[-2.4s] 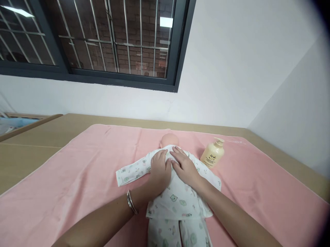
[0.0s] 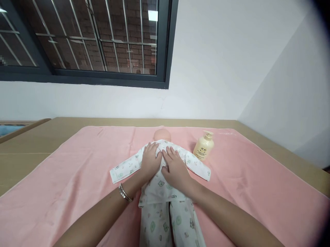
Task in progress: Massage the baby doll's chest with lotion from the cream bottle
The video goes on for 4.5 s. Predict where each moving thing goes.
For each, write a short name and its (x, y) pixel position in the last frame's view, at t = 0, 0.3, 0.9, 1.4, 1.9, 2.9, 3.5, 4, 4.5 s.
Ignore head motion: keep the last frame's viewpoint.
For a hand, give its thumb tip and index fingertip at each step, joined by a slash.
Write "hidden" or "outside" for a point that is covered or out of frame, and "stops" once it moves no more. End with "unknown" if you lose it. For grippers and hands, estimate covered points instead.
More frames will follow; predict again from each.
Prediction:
left hand: (159, 152)/(161, 144) (163, 162)/(166, 151) (159, 153)/(158, 144) (162, 158)/(163, 149) (161, 153)/(161, 144) (168, 161)/(163, 150) (161, 151)/(161, 144) (161, 155)/(160, 146) (166, 158)/(168, 154)
right hand: (165, 165)/(163, 149) (169, 149)/(167, 142) (167, 163)/(162, 153) (167, 153)/(167, 145) (167, 151)/(166, 144) (169, 146)/(168, 140) (169, 156)/(166, 149) (167, 154)/(165, 145) (168, 149)/(169, 139)

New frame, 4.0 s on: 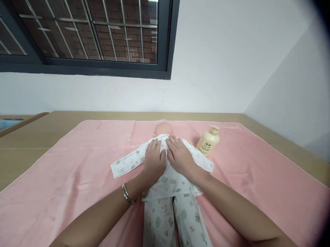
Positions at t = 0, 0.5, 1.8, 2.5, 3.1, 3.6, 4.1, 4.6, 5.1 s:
left hand: (163, 150)/(161, 141) (167, 154)/(170, 149) (163, 152)/(167, 151) (163, 151)/(161, 142) (163, 151)/(160, 142) (164, 151)/(161, 141) (161, 146)/(160, 137) (167, 159)/(167, 147) (163, 151)/(162, 141)
right hand: (169, 149)/(166, 140) (170, 145)/(171, 133) (170, 159)/(167, 146) (173, 147)/(171, 141) (172, 148)/(171, 141) (173, 148)/(168, 140) (164, 160)/(163, 146) (172, 143)/(172, 135) (167, 156)/(165, 144)

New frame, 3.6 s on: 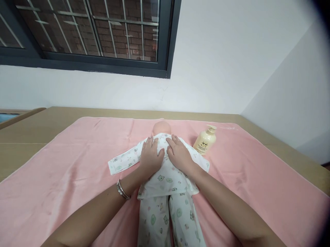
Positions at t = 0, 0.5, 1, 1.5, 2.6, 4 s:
left hand: (161, 149)/(159, 139) (158, 144)/(158, 136) (164, 157)/(165, 146) (160, 149)/(160, 139) (156, 152)/(154, 139) (191, 119)/(198, 124)
right hand: (170, 146)/(166, 139) (162, 158)/(160, 144) (169, 141)/(170, 133) (164, 154)/(163, 142) (163, 155)/(160, 143) (213, 137)/(213, 125)

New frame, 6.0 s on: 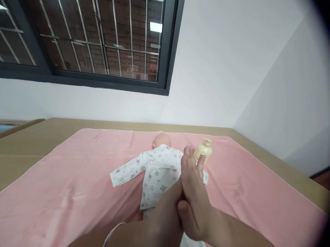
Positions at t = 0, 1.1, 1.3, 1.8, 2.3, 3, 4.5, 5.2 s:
right hand: (172, 199)/(184, 161) (167, 154)/(163, 147) (167, 160)/(166, 150) (167, 161)/(166, 151) (169, 155)/(170, 147) (167, 174)/(166, 159) (170, 158)/(171, 149) (169, 155)/(169, 147)

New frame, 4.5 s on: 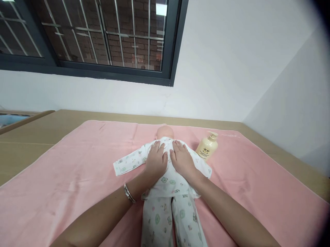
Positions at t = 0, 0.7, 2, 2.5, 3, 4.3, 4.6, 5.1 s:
left hand: (165, 152)/(164, 144) (168, 159)/(165, 150) (164, 151)/(162, 143) (167, 155)/(167, 146) (166, 151)/(165, 143) (159, 148)/(161, 142) stops
right hand: (172, 150)/(173, 142) (170, 148)/(171, 140) (169, 150)/(170, 141) (171, 152)/(170, 141) (169, 150)/(169, 141) (170, 153)/(169, 140) (166, 157)/(164, 146) (164, 161)/(161, 150)

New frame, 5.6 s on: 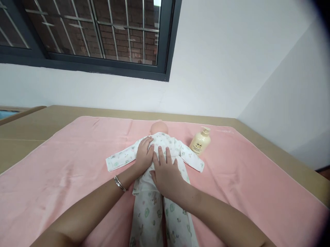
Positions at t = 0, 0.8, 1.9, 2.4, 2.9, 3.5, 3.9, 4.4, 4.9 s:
left hand: (152, 144)/(155, 139) (189, 123)/(197, 128) (174, 142)/(184, 147) (158, 132)/(179, 134) (159, 140)/(175, 141) (162, 142)/(175, 146) (157, 144)/(161, 138) (153, 146)/(156, 138) (155, 147)/(159, 141)
right hand: (153, 170)/(153, 152) (205, 136)/(207, 125) (195, 144)/(194, 130) (138, 207)/(145, 163) (159, 160)/(160, 138) (154, 175)/(155, 150) (162, 146)/(157, 138) (157, 153)/(150, 145) (157, 153)/(154, 143)

